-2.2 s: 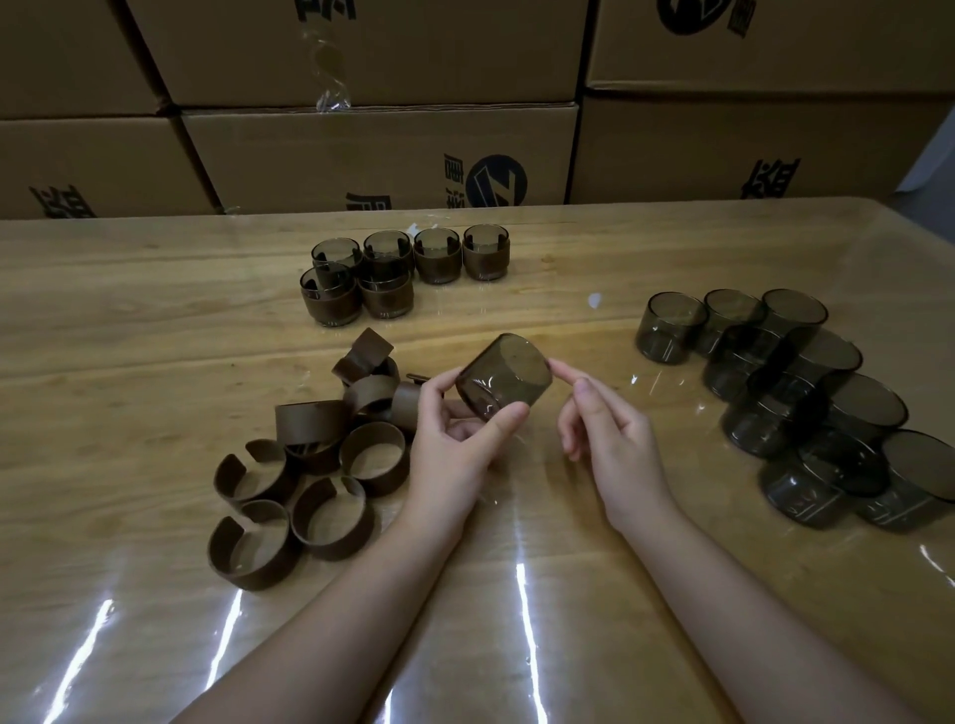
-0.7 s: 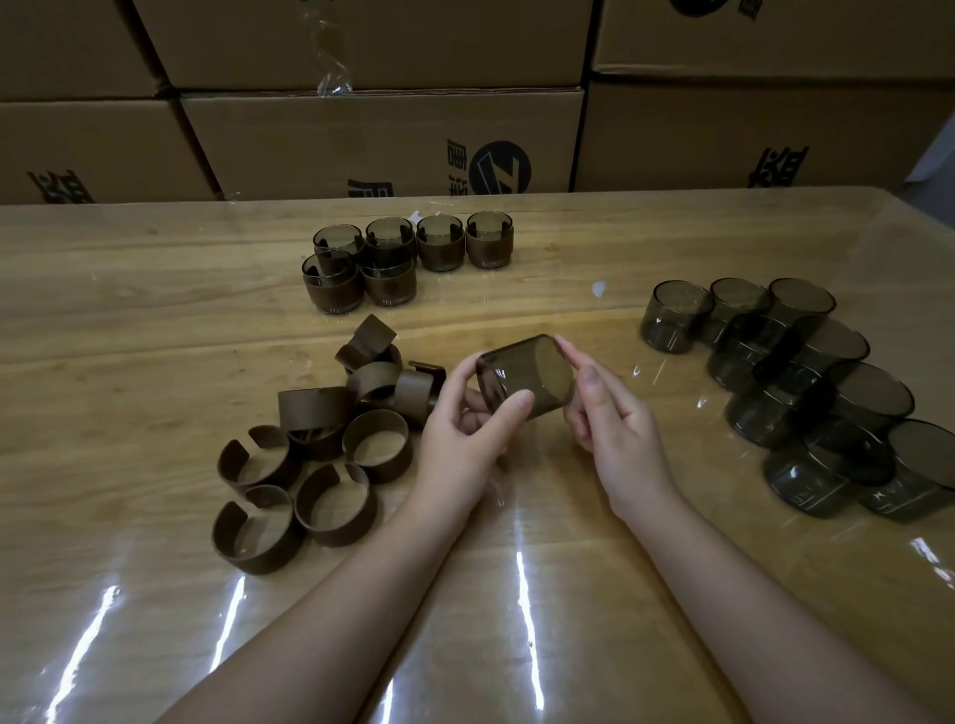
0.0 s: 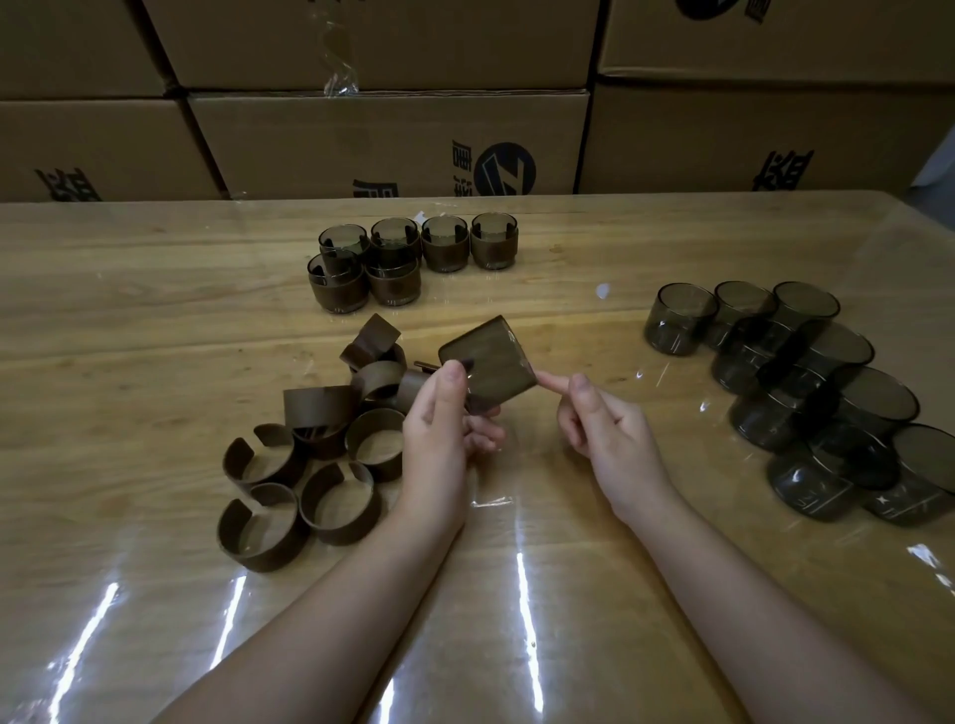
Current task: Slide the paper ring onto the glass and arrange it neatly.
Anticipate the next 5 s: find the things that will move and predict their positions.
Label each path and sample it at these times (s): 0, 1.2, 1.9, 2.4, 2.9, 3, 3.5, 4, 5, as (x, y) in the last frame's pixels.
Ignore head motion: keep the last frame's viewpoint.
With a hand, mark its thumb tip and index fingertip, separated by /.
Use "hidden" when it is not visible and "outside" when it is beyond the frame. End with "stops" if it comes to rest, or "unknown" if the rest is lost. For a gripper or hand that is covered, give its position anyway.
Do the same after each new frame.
smoky glass cup: (488, 363) (520, 384) (521, 377) (497, 353) (535, 392) (538, 389) (561, 365) (522, 394) (527, 413)
left hand: (462, 359)/(495, 365) (505, 382)/(492, 348) (501, 375)/(488, 356) (506, 382)/(459, 345) (520, 394)/(499, 348) (510, 391)/(499, 346) (536, 406)/(519, 349) (529, 405)/(500, 351) (546, 411)/(518, 359)
right hand: (574, 368)/(530, 365) (599, 364)/(540, 397) (554, 391)/(537, 350) (559, 388)/(539, 347) (555, 381)/(539, 351) (541, 390)/(541, 354) (567, 377)/(582, 340) (523, 419)/(535, 356) (553, 403)/(530, 381)

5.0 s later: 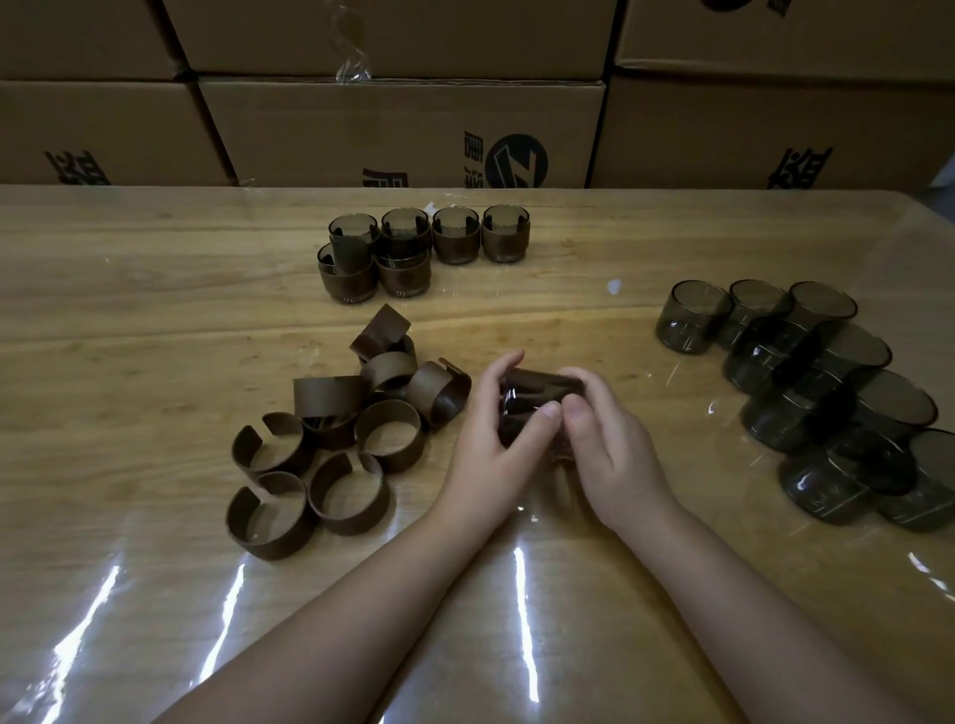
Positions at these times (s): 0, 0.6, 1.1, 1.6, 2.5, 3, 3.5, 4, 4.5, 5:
smoky glass cup: (539, 408) (542, 429) (540, 424) (557, 429) (490, 397) (540, 434) (509, 390) (515, 390) (536, 387) (528, 398)
brown paper ring: (439, 390) (439, 390) (439, 390) (439, 390) (439, 390) (439, 390) (572, 340) (575, 391) (567, 385) (541, 395)
left hand: (560, 406)/(531, 353) (529, 389)/(547, 397) (552, 409)/(538, 380) (598, 445)/(558, 357) (517, 382)/(493, 364) (580, 453)/(540, 380) (571, 409)/(496, 339) (539, 422)/(509, 341) (569, 421)/(544, 346) (546, 399)/(539, 362)
right hand: (566, 399)/(542, 375) (517, 438)/(536, 377) (558, 396)/(531, 397) (572, 380)/(515, 403) (554, 396)/(530, 429) unknown

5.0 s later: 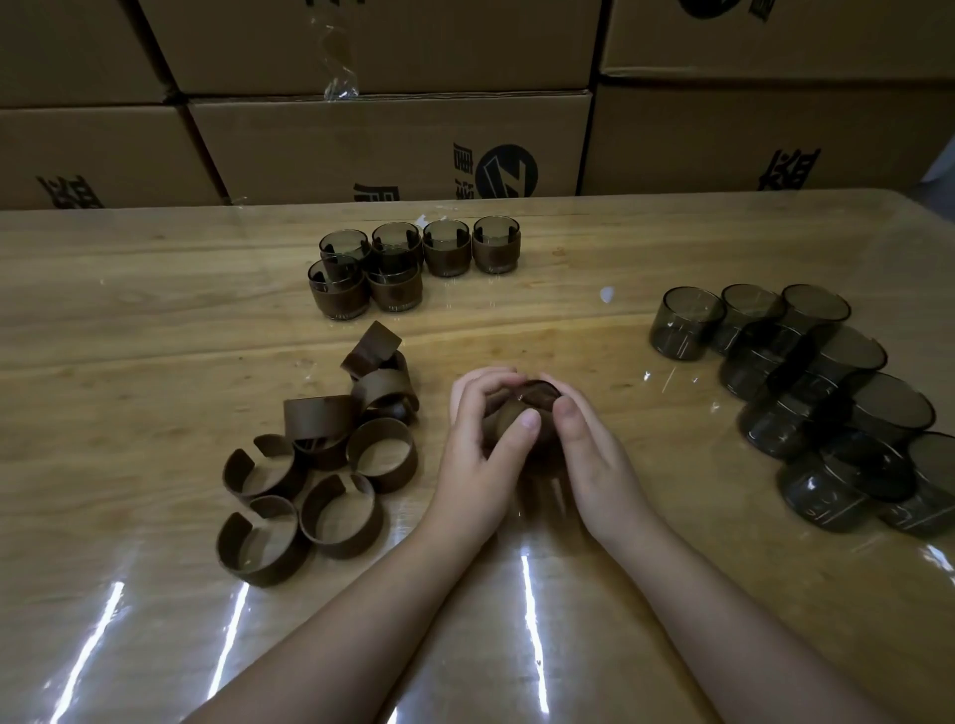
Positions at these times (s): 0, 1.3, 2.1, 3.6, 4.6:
smoky glass cup: (519, 413) (535, 423) (525, 414) (534, 389) (523, 382)
brown paper ring: (525, 417) (546, 428) (528, 422) (532, 405) (519, 387)
left hand: (536, 415)/(529, 377) (532, 409)/(535, 377) (499, 384)/(510, 359) (492, 386)/(515, 377) (521, 413)/(517, 376)
right hand: (559, 404)/(526, 374) (589, 388)/(543, 415) (561, 389)/(516, 404) (567, 388)/(551, 380) (546, 395)/(555, 350)

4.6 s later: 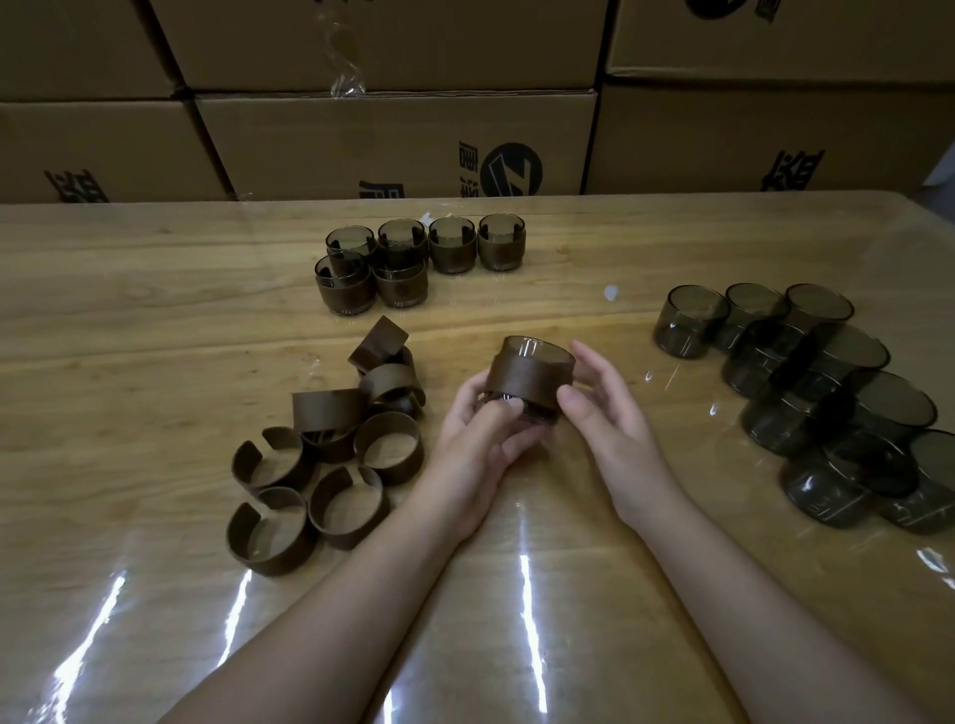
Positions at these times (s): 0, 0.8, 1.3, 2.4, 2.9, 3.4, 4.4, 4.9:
smoky glass cup: (530, 378) (540, 386) (541, 389) (539, 396) (521, 390) (519, 388) (518, 382) (508, 345)
brown paper ring: (528, 381) (540, 389) (540, 394) (539, 396) (523, 390) (520, 390) (515, 389) (505, 350)
left hand: (527, 407)/(523, 371) (530, 392)/(526, 350) (524, 381)/(527, 357) (513, 376)/(522, 349) (488, 374)/(522, 372) (502, 372)/(524, 379) (495, 389)/(496, 357) (513, 401)/(496, 362)
right hand: (552, 390)/(561, 346) (558, 386)/(551, 347) (567, 395)/(557, 360) (556, 396)/(550, 365) (518, 419)/(543, 351) (530, 411)/(531, 370) (518, 420)/(540, 364) (512, 370)/(533, 332)

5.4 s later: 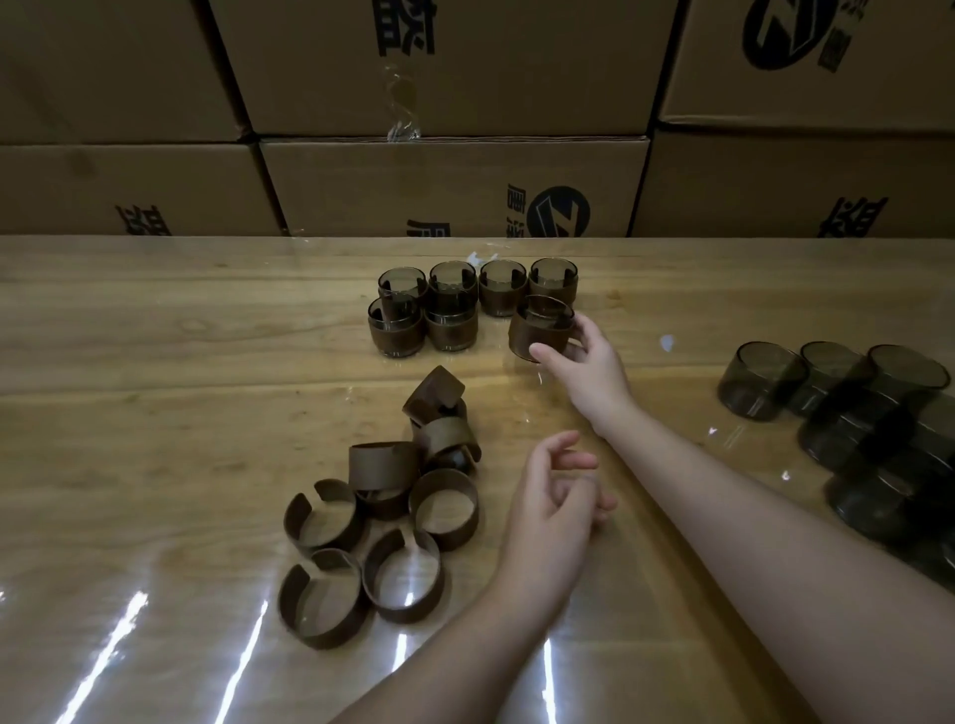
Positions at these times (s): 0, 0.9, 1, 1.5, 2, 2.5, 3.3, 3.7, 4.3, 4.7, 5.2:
smoky glass cup: (542, 328) (510, 318) (508, 317) (508, 314) (508, 316) (512, 323) stops
brown paper ring: (540, 334) (509, 326) (508, 326) (508, 321) (508, 323) (512, 330) stops
smoky glass cup: (758, 379) (758, 379) (758, 379) (758, 379) (758, 379) (758, 379) (586, 429) (571, 412) (566, 413) (563, 409) (558, 408)
left hand: (584, 476)/(589, 438) (585, 477)/(592, 437) (588, 478)/(595, 437) (590, 479)/(594, 436) (593, 480)/(599, 436) (575, 462)/(582, 431) (559, 437)/(564, 414) (561, 425)/(586, 417) (552, 419)/(568, 417) (570, 423)/(543, 413) (586, 434)/(538, 397)
right hand: (532, 348)/(564, 310) (501, 346)/(539, 294) (498, 344)/(537, 294) (495, 337)/(539, 293) (497, 340)/(536, 303) (678, 380)/(741, 335) (610, 454)/(609, 440) (605, 457)/(625, 394) (589, 461)/(597, 399) (598, 452)/(599, 400) (612, 445)/(606, 394)

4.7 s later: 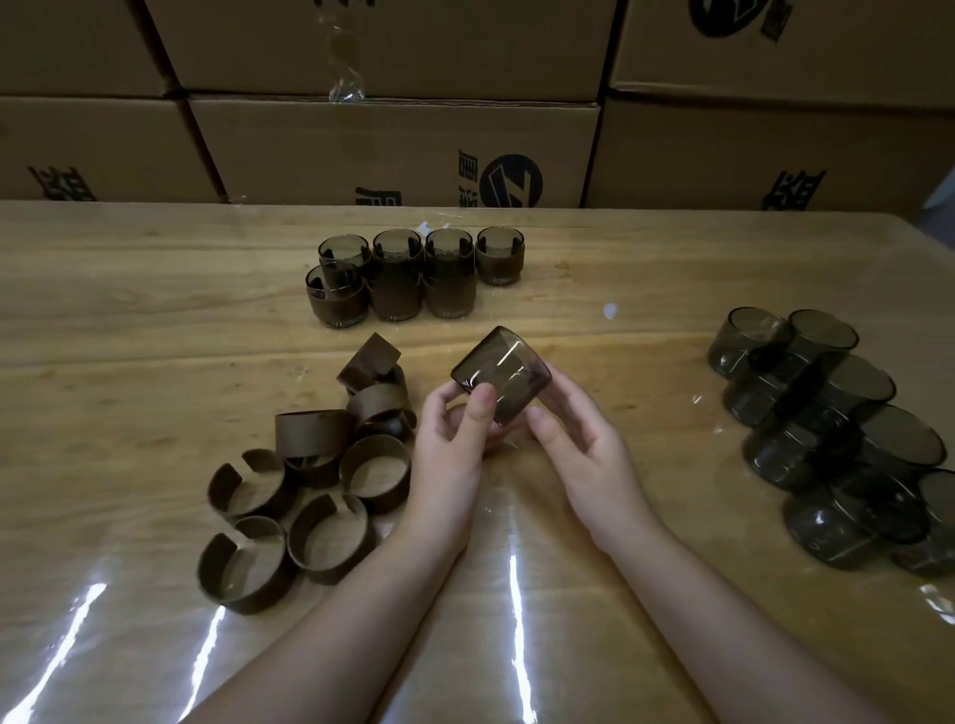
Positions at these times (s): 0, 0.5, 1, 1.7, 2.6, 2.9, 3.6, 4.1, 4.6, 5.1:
smoky glass cup: (501, 375) (497, 374) (529, 407) (484, 379) (476, 377) (494, 382) (507, 406) (544, 382) (522, 412) (519, 401)
left hand: (495, 385)/(479, 378) (512, 395)/(472, 363) (525, 419)/(502, 363) (486, 393)/(462, 362) (459, 377)/(482, 368) (497, 399)/(472, 363) (483, 392)/(488, 366) (489, 404)/(508, 368) (486, 401)/(497, 360) (497, 400)/(504, 379)
right hand: (527, 414)/(529, 363) (539, 406)/(535, 356) (559, 390)/(542, 348) (557, 400)/(518, 370) (543, 401)/(509, 377) (534, 411)/(513, 374) (509, 434)/(532, 373) (537, 407)/(564, 367) (508, 434)/(542, 381) (520, 438)/(541, 376)

